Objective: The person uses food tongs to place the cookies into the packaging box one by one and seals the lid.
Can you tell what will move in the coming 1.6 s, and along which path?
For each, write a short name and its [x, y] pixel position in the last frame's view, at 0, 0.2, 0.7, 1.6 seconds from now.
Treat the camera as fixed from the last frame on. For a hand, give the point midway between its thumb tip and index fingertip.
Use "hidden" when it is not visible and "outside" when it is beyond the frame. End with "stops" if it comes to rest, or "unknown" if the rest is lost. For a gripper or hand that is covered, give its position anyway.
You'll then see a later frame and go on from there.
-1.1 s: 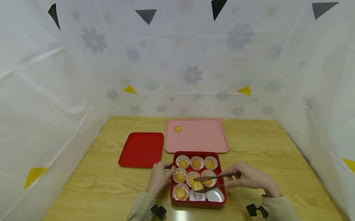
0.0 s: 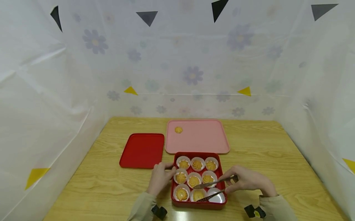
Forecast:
metal food tongs: [215, 187] [215, 186] [215, 175] [200, 133]
right hand: [222, 187] [222, 186] [221, 175] [204, 139]

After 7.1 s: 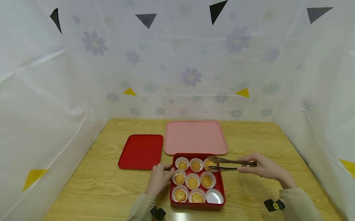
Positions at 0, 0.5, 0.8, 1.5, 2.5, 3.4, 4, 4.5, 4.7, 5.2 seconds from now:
metal food tongs: [231, 165] [232, 175] [231, 180] [225, 183] [224, 182] [222, 184] [219, 186] [219, 186] [219, 187] [220, 183]
golden swirl cookie: [211, 164] [214, 179] [215, 188] [213, 194] [213, 195] stops
right hand: [239, 166] [240, 175] [239, 179] [232, 180] [232, 181] [227, 185] [227, 186] [227, 186] [228, 188] [226, 184]

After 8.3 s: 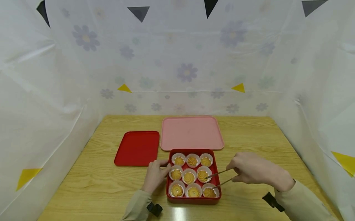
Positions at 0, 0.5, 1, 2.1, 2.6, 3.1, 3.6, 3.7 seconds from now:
metal food tongs: [223, 177] [228, 141] [236, 144] stops
left hand: [172, 163] [172, 163] [172, 163] [172, 163] [147, 149] [121, 147] [117, 143] unknown
right hand: [230, 180] [234, 146] [241, 148] [241, 160] [234, 149] [224, 151] [223, 152] unknown

